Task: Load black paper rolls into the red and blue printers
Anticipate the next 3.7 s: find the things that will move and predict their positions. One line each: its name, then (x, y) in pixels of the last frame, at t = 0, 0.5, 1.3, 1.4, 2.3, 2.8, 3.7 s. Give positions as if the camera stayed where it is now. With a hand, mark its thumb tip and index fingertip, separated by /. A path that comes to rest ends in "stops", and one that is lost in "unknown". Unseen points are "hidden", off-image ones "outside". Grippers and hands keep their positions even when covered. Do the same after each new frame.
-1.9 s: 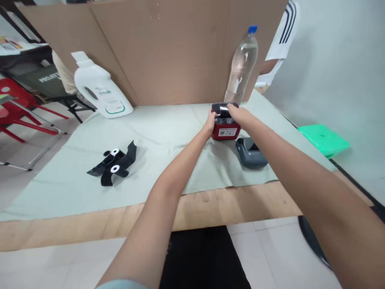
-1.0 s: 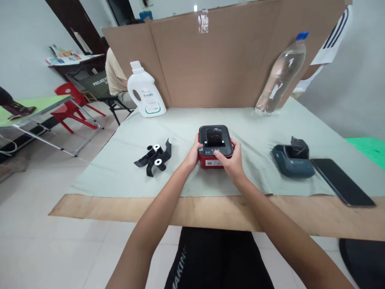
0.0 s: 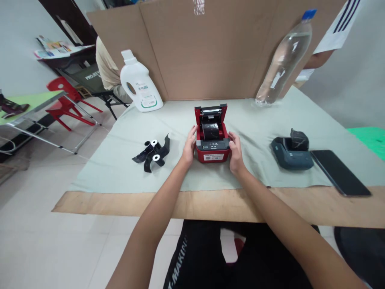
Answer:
black paper roll: (210, 131) (212, 135) (192, 133) (137, 137) (125, 151) (126, 142) (128, 152)
black paper roll: (155, 145) (155, 145) (155, 145) (155, 145) (155, 145) (155, 145) (162, 134)
left hand: (196, 135)/(200, 127) (199, 126)/(206, 135) (184, 128)/(183, 121) (149, 132)/(146, 129) (133, 156)/(125, 159) (133, 143)/(135, 141) (170, 135)/(170, 124)

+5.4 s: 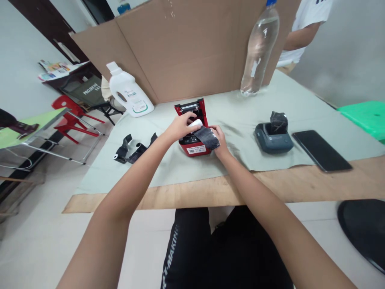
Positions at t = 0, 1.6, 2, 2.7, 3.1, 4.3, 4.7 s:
black paper roll: (202, 132) (196, 137) stops
left hand: (199, 127)/(198, 119) (192, 142)/(194, 141) (181, 125)/(185, 119) (184, 137)/(186, 130) (188, 140)/(189, 135) (184, 136)/(181, 121) (184, 139)/(181, 121)

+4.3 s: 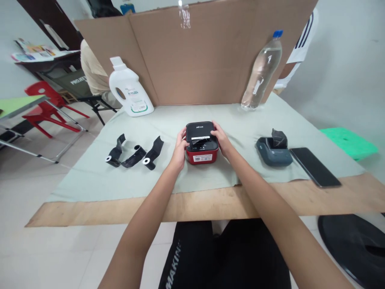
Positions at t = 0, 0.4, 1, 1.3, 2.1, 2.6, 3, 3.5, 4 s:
red printer with black lid: (202, 143) (202, 144) (202, 145) (202, 144) (202, 143) (235, 107) (248, 117) stops
small blue printer: (274, 153) (274, 153) (274, 153) (274, 153) (274, 153) (274, 153) (274, 153) (278, 152) (211, 150)
black paper roll: (200, 144) (200, 144) (201, 144) (203, 138) (247, 114) stops
left hand: (188, 143)/(186, 127) (189, 146)/(188, 127) (192, 146)/(194, 142) (196, 136)/(198, 138) (200, 155)/(187, 131) (243, 119)/(226, 94) (254, 124)/(238, 105) (290, 167)/(265, 131) (221, 164)/(209, 135)
right hand: (210, 132)/(208, 121) (209, 130)/(206, 120) (210, 117)/(207, 123) (210, 125)/(207, 122) (209, 138)/(208, 128) (242, 116)/(241, 104) (255, 123)/(253, 113) (288, 144)/(281, 142) unknown

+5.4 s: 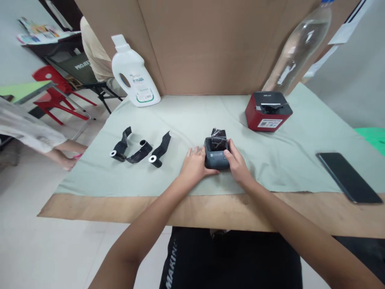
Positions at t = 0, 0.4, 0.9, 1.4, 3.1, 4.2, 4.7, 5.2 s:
small blue printer: (217, 156) (217, 156) (217, 155) (218, 153) (219, 148) (218, 149) (219, 149) hidden
black paper roll: (218, 140) (218, 140) (218, 140) (218, 140) (145, 148) (156, 147) (156, 143) (156, 143)
black paper roll: (158, 155) (158, 155) (158, 155) (158, 155) (158, 155) (158, 155) (158, 155) (181, 134)
left hand: (218, 172)/(208, 147) (218, 171)/(208, 148) (221, 169)/(211, 140) (221, 168)/(211, 140) (215, 160)/(207, 140) (220, 163)/(209, 139) (221, 167)/(208, 139) unknown

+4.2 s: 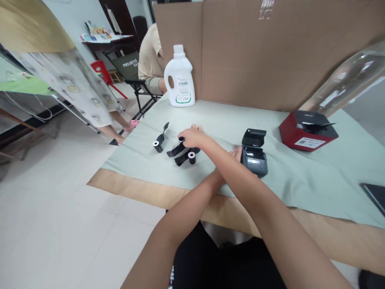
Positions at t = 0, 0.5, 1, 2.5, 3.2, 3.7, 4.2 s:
black paper roll: (192, 157) (192, 157) (228, 138) (258, 163) (263, 149) stops
right hand: (186, 141)/(178, 138) (189, 146)/(187, 138) (232, 156)/(230, 152) (269, 153)/(262, 140) (259, 154)/(256, 145) (259, 155)/(255, 143) (261, 151)/(253, 145)

